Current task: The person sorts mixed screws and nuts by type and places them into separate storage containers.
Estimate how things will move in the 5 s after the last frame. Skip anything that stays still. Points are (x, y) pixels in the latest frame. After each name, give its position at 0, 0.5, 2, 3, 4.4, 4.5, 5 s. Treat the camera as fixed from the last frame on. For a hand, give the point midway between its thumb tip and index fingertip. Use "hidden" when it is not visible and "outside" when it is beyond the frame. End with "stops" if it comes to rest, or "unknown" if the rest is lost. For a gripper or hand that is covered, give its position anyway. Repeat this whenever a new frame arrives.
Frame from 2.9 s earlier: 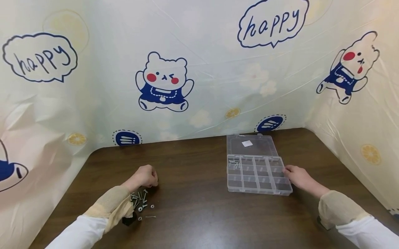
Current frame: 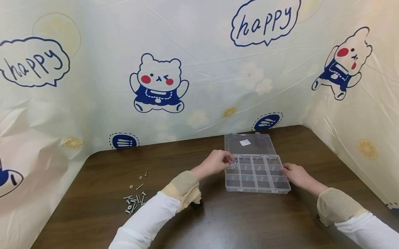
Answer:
long thin silver screw: hidden hidden hidden hidden (137, 198) (137, 199) (141, 191)
left hand: (225, 163) (221, 167) (167, 184) (143, 187) (127, 204) (127, 205) (135, 193)

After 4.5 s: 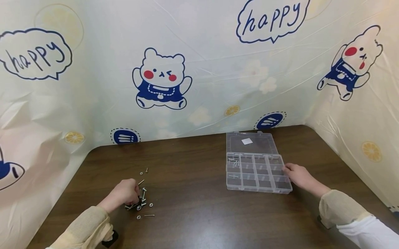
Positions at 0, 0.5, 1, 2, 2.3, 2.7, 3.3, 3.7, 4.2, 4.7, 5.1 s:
long thin silver screw: (137, 194) (141, 187) (158, 182) (196, 170) (205, 166) (219, 162) (236, 165) (234, 172) stops
left hand: (128, 200) (136, 188) (155, 178) (194, 167) (204, 163) (217, 160) (231, 163) (225, 165) (207, 168) (191, 172) (176, 177)

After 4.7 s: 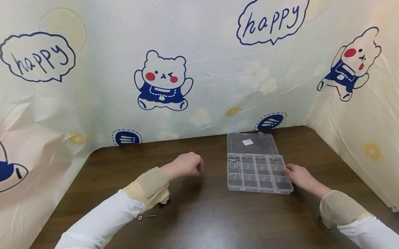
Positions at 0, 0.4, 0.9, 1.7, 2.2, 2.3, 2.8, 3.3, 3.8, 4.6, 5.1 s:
thin silver screw: (142, 193) (142, 193) (142, 193) (142, 193) (142, 193) (142, 193) (142, 193) (148, 177) (157, 170) (187, 167) (206, 163)
left hand: (192, 172) (178, 178) (162, 184) (135, 188) (130, 193) (130, 192) (132, 194) (140, 179) (150, 170) (180, 168) (199, 164)

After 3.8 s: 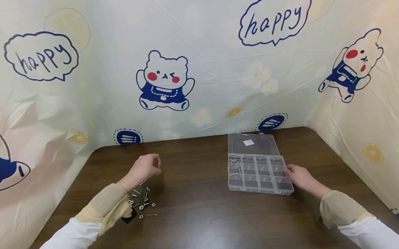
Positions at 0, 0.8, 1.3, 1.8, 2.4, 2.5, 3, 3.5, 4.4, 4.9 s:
thin silver screw: (158, 169) (188, 167) (207, 163) (224, 163) (235, 166) (236, 166) (236, 174) stops
left hand: (151, 169) (181, 168) (200, 164) (216, 162) (227, 166) (228, 166) (225, 163) (212, 169) (178, 171) (158, 174)

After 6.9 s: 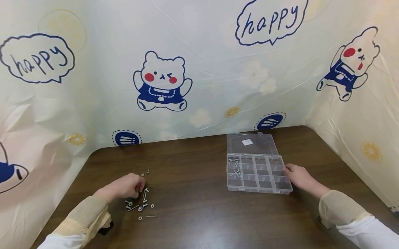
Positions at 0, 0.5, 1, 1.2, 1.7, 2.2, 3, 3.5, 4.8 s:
slim silver screw: (138, 192) (143, 180) (156, 168) (162, 168) (174, 167) (195, 164) (218, 161) (232, 162) (233, 171)
left hand: (132, 192) (136, 181) (148, 171) (153, 171) (165, 170) (185, 166) (211, 162) (225, 163) (199, 176)

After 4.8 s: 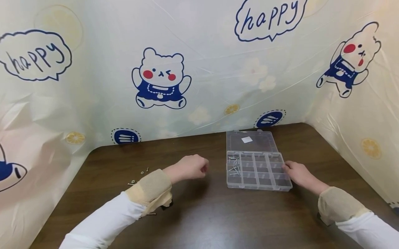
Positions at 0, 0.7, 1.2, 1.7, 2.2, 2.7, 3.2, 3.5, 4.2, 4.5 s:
long silver screw: hidden hidden hidden hidden hidden (145, 178) (147, 172) (153, 167) (174, 163) (189, 161)
left hand: (199, 173) (169, 177) (146, 176) (137, 178) (136, 180) (135, 180) (137, 173) (143, 167) (163, 166) (178, 164)

